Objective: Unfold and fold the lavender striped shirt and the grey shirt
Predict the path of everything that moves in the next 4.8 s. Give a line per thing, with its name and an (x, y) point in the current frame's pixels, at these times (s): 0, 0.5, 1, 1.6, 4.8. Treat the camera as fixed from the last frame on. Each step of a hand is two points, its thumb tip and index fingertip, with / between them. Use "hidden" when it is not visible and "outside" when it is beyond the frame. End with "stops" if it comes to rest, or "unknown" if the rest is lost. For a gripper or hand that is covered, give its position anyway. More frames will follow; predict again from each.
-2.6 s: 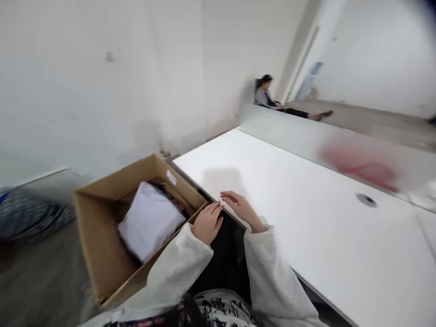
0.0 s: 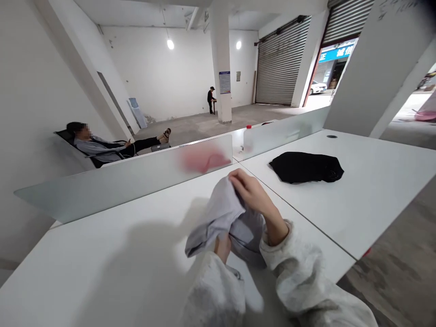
grey button-up shirt: (223, 214) (199, 223) (222, 204) (205, 212) (157, 254)
right hand: (234, 178)/(232, 180) (230, 202)/(228, 196) (259, 165)/(255, 165) (232, 206)/(227, 198) (251, 232)/(251, 233)

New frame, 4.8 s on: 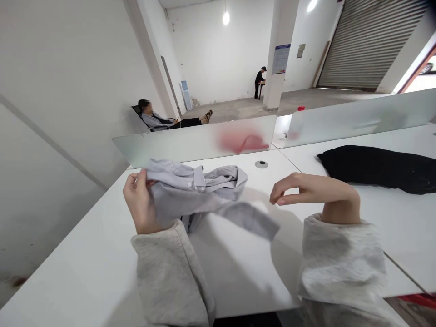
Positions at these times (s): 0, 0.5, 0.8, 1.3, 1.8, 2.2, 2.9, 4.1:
grey button-up shirt: (191, 193) (172, 210) (177, 212) (223, 225) (230, 221) (218, 252) outside (206, 280)
right hand: (277, 202)/(276, 205) (232, 189)/(222, 173) (219, 193)/(209, 190) (227, 185)/(220, 182) (244, 185)/(229, 172) (227, 210)/(206, 195) outside (253, 281)/(250, 274)

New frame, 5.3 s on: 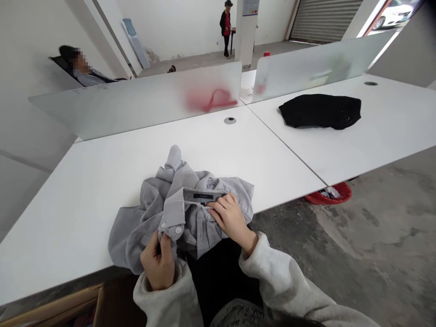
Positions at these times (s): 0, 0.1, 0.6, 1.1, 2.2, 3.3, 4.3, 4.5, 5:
grey button-up shirt: (181, 211) (181, 211) (179, 209) (179, 208) (179, 207) (190, 197) (162, 120) (167, 172) (184, 197)
left hand: (164, 232)/(170, 242) (165, 233)/(168, 251) (202, 228)/(195, 231) (203, 225)/(193, 237) (199, 213)/(195, 226) (130, 235)/(122, 226) unknown
right hand: (209, 211)/(206, 207) (209, 210)/(207, 207) (209, 211)/(207, 207) (210, 208)/(209, 208) (208, 212)/(213, 206) (227, 170)/(224, 164) unknown

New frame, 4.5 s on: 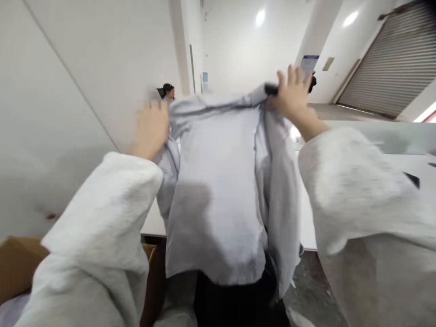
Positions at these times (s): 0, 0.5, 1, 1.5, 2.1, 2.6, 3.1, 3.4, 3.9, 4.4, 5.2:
grey button-up shirt: (221, 182) (217, 210) (216, 199) (219, 199) (221, 197) (219, 195) (228, 195) (227, 198) (227, 204) (229, 205) (226, 206)
left hand: (168, 116)/(164, 109) (204, 207)/(199, 194) (209, 182)/(205, 173) (208, 181)/(204, 172) (207, 181)/(204, 173) (206, 181)/(204, 173) (206, 181)/(204, 173) (206, 181)/(204, 174) (206, 179)/(200, 180) (208, 179)/(203, 181) (204, 178)/(200, 185)
right hand: (269, 91)/(282, 76) (236, 196)/(238, 184) (233, 176)/(235, 169) (249, 194)/(244, 187) (258, 266)/(253, 268) (311, 210)/(304, 202) (305, 203)/(301, 206) (304, 218)/(305, 208) (308, 230)/(306, 229) (298, 222)/(293, 226) (305, 237)/(288, 223)

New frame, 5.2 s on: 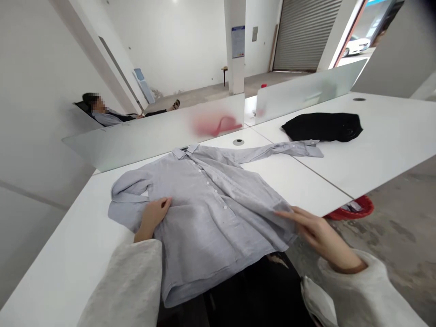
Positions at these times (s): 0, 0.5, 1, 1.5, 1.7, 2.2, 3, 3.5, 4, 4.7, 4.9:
grey button-up shirt: (210, 213) (206, 206) (210, 201) (210, 202) (207, 203) (209, 208) (209, 208) (210, 207) (211, 207) (210, 211) (211, 213)
left hand: (171, 199)/(169, 208) (176, 217)/(175, 214) (237, 261)/(228, 231) (199, 236)/(207, 238) (180, 250)/(188, 230) (214, 264)/(224, 249) (215, 261)/(223, 256) (230, 255)/(242, 252) (232, 250)/(239, 240) (188, 261)/(186, 247) (182, 271)/(178, 252)
right hand: (296, 222)/(275, 213) (272, 251)/(254, 245) (253, 251)/(238, 242) (243, 247)/(229, 233) (231, 280)/(217, 265) (272, 214)/(256, 216) (271, 198)/(262, 197) (272, 199)/(260, 195) (244, 260)/(225, 243) (275, 217)/(269, 204) (281, 224)/(274, 211)

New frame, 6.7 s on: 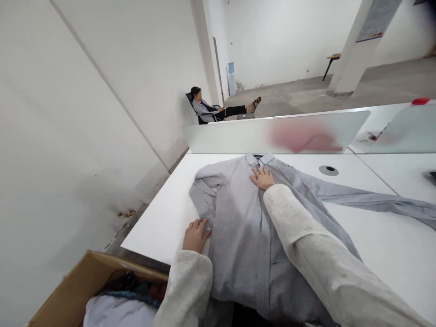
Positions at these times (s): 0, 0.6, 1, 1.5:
left hand: (205, 221)/(204, 215) (148, 233)/(158, 230) (180, 219)/(180, 220) (193, 220)/(193, 219)
right hand: (251, 175)/(253, 168) (251, 175)/(252, 168) (260, 170)/(257, 165) (397, 192)/(389, 185)

